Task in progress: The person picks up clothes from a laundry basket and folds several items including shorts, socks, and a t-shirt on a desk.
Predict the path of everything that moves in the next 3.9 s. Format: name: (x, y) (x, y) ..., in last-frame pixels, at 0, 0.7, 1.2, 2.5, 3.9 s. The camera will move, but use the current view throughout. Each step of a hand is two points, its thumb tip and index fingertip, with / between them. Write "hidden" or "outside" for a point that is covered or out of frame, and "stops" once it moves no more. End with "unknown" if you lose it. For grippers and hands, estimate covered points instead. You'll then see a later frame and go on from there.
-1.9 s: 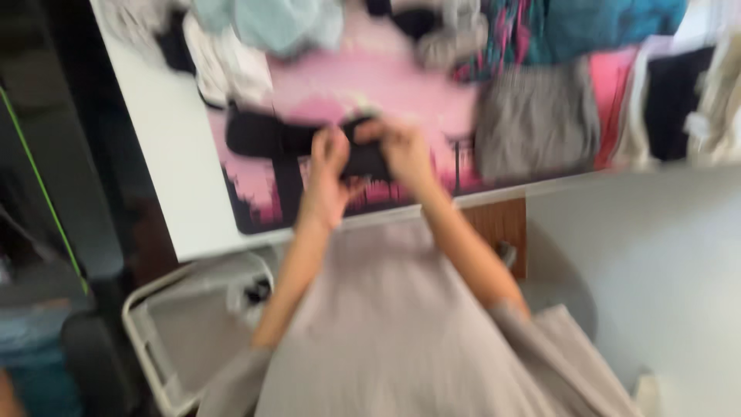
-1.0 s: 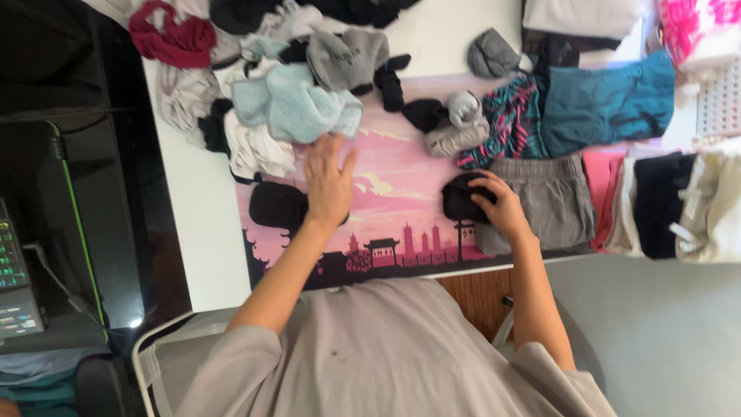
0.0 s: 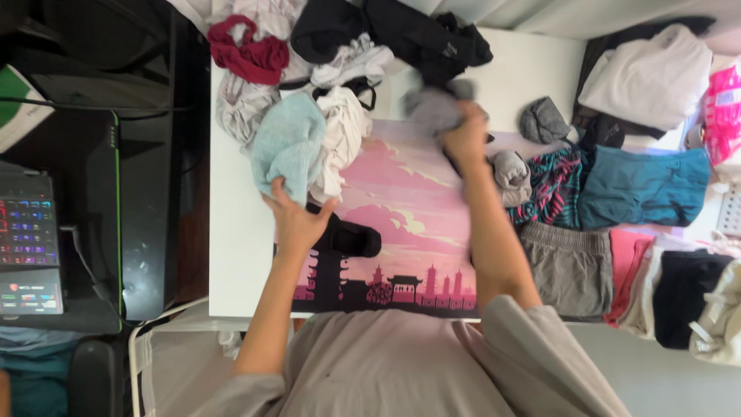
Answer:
gray plaid shorts: (435, 110) (435, 142) (435, 293) (405, 272) (389, 260)
light blue towel: (288, 145) (275, 136) stops
left hand: (335, 203)/(277, 177) (368, 179)/(343, 140) (420, 274)/(416, 230) (331, 245)/(340, 242) (297, 230)/(292, 229)
right hand: (445, 129)/(456, 106) (445, 166)/(444, 155) (453, 317)/(444, 303) (501, 246)/(502, 236) (508, 212)/(513, 214)

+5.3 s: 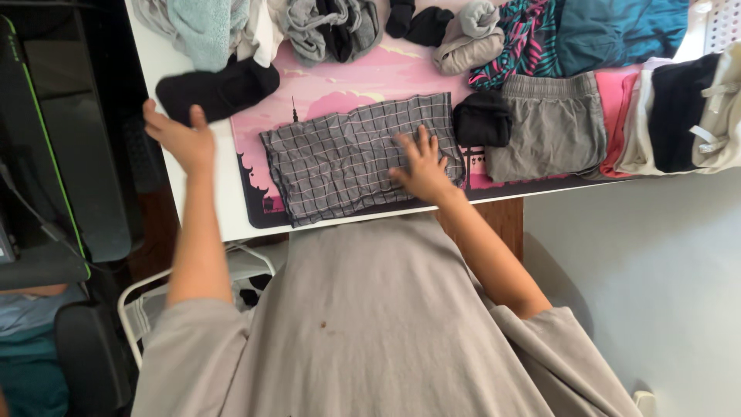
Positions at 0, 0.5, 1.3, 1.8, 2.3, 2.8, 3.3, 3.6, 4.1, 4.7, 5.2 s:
gray plaid shorts: (361, 156) (361, 157) (360, 159) (345, 171) (339, 167) (339, 167) (345, 165) (339, 165) (334, 159) (339, 169) (334, 172)
left hand: (190, 110)/(156, 107) (308, 225)/(305, 213) (303, 233)/(301, 224) (277, 236)/(281, 222) (249, 178)/(243, 175) (241, 171)/(236, 175) (356, 180)/(363, 157) (268, 168)/(263, 145) (234, 208)/(243, 196) (334, 177)/(329, 148) (258, 183)/(245, 164)
right hand: (392, 180)/(400, 140) (447, 190)/(445, 176) (452, 197)/(452, 183) (457, 195)/(451, 188) (431, 119)/(436, 112) (428, 127)/(436, 125) (376, 170)/(376, 144) (408, 147)/(409, 119) (424, 157)/(421, 148) (359, 173)/(358, 143) (410, 160)/(422, 145)

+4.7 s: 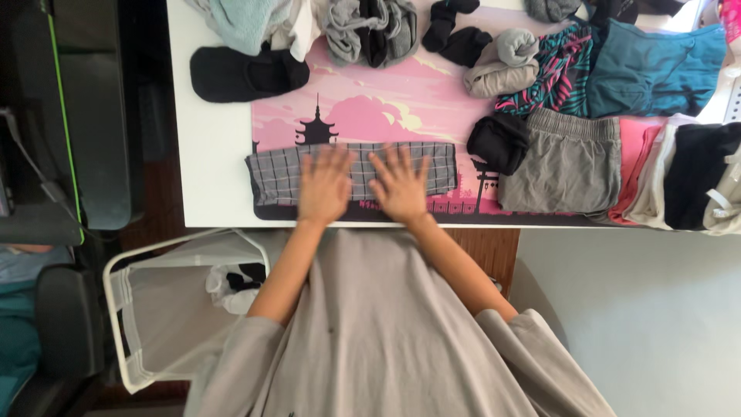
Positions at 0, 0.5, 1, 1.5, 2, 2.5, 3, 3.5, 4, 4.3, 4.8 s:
gray plaid shorts: (355, 171) (348, 172) (364, 148) (388, 171) (380, 168) (370, 161) (358, 137) (367, 157) (361, 149) stops
left hand: (349, 179)/(349, 149) (271, 171)/(262, 150) (254, 136)/(257, 121) (403, 208)/(411, 181) (369, 158)/(371, 128) (365, 180)/(367, 167) (368, 174)/(372, 148) (368, 126)/(368, 95) (374, 223)/(378, 176) (353, 168)/(355, 168) (355, 160)/(358, 159)
right hand: (374, 178)/(379, 149) (425, 174)/(441, 160) (463, 196)/(453, 192) (475, 232)/(460, 227) (424, 218)/(407, 220) (340, 134)/(330, 125) (365, 187)/(365, 159) (392, 210)/(385, 175) (401, 185)/(397, 180) (368, 146)/(369, 133) (380, 158)/(391, 137)

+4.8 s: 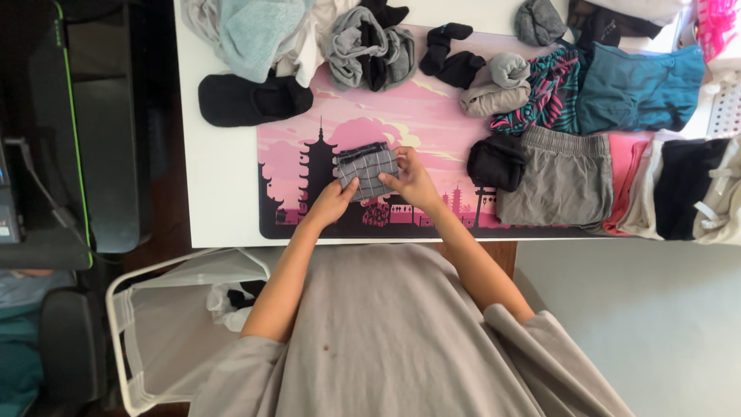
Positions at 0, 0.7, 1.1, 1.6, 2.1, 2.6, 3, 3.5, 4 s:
gray plaid shorts: (367, 170) (368, 172) (372, 169) (454, 163) (498, 156) stops
white garment: (313, 41) (313, 41) (313, 41) (313, 41) (313, 41) (313, 41) (313, 41) (313, 41) (378, 50)
gray ankle sock: (398, 57) (398, 57) (398, 57) (398, 57) (398, 57) (388, 70) (413, 38) (452, 75) (452, 75)
light gray crumpled sock: (352, 47) (352, 47) (352, 47) (352, 47) (352, 47) (359, 90) (323, 91) (314, 78) (329, 88)
black crumpled sock: (379, 25) (379, 25) (379, 25) (379, 25) (379, 25) (379, 25) (354, 59) (368, 96) (368, 96)
small pale gray cloth: hidden hidden hidden hidden outside outside outside outside (431, 9)
left hand: (357, 180)/(359, 179) (357, 169)/(348, 163) (364, 198)/(363, 160) (390, 197)/(396, 157) (354, 111)/(375, 82) (357, 131)/(361, 107) (337, 132)/(326, 115) (329, 129)/(317, 83) (326, 135)/(320, 84)
right hand: (381, 178)/(391, 157) (363, 184)/(366, 154) (378, 181)/(395, 148) (468, 169)/(482, 152) (464, 117)/(487, 85) (401, 82)/(384, 56) (436, 24)/(432, 7) (319, 4)/outside (411, 39)/(411, 22)

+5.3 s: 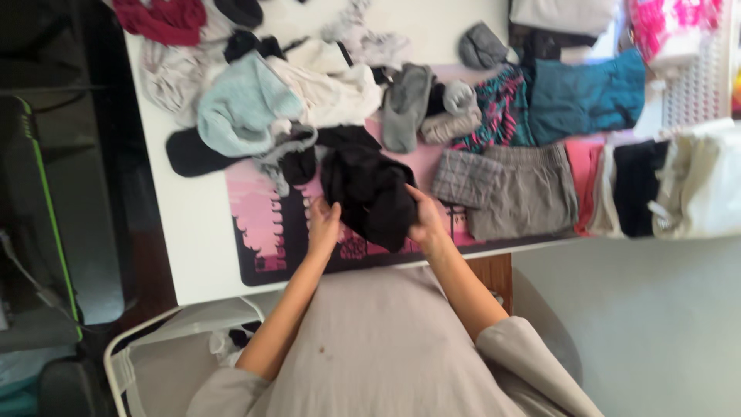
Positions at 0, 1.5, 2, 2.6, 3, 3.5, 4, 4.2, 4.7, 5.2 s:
black underwear: (370, 195) (322, 187) (345, 190) (377, 178) (382, 135) (364, 209) (367, 216) (364, 208) (361, 209) (348, 208)
left hand: (342, 206)/(332, 198) (269, 206)/(261, 205) (332, 207)/(325, 196) (251, 200)/(277, 188) (261, 210)/(263, 201) (296, 298)/(310, 291) (363, 193)/(368, 175) (357, 202)/(346, 169) (339, 270)/(353, 241) (289, 260)/(309, 241)
right hand: (407, 187)/(392, 187) (410, 248)/(388, 235) (357, 232)/(355, 200) (491, 204)/(483, 195) (513, 197)/(511, 179) (430, 269)/(424, 237) (391, 182)/(387, 157) (400, 188)/(410, 154) (401, 256)/(393, 233) (421, 269)/(416, 243)

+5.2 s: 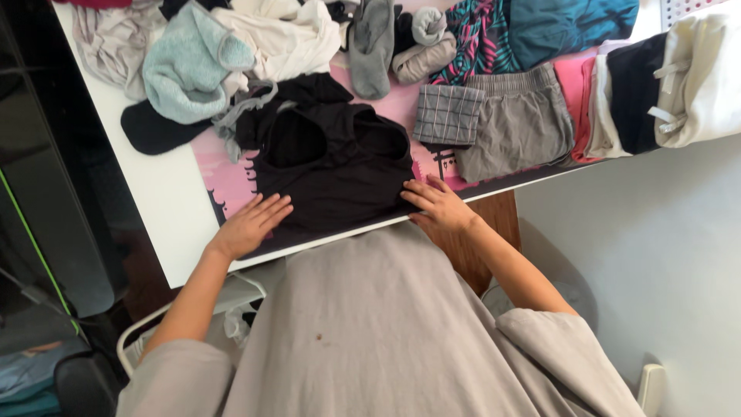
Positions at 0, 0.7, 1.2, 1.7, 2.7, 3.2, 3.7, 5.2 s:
black underwear: (333, 171) (328, 165) (326, 167) (327, 164) (325, 148) (349, 152) (340, 165) (292, 198)
left hand: (273, 229)/(289, 206) (263, 235)/(270, 219) (258, 215)/(256, 211) (276, 219)/(283, 195) (301, 165)/(293, 129) (337, 200)/(308, 162) (355, 186)/(332, 170) (293, 201)/(282, 184)
right hand: (412, 220)/(403, 193) (408, 212)/(393, 171) (403, 178)/(402, 170) (396, 197)/(387, 174) (329, 196)/(337, 150) (369, 166)/(360, 153) (364, 172)/(361, 151) (298, 232)/(311, 199)

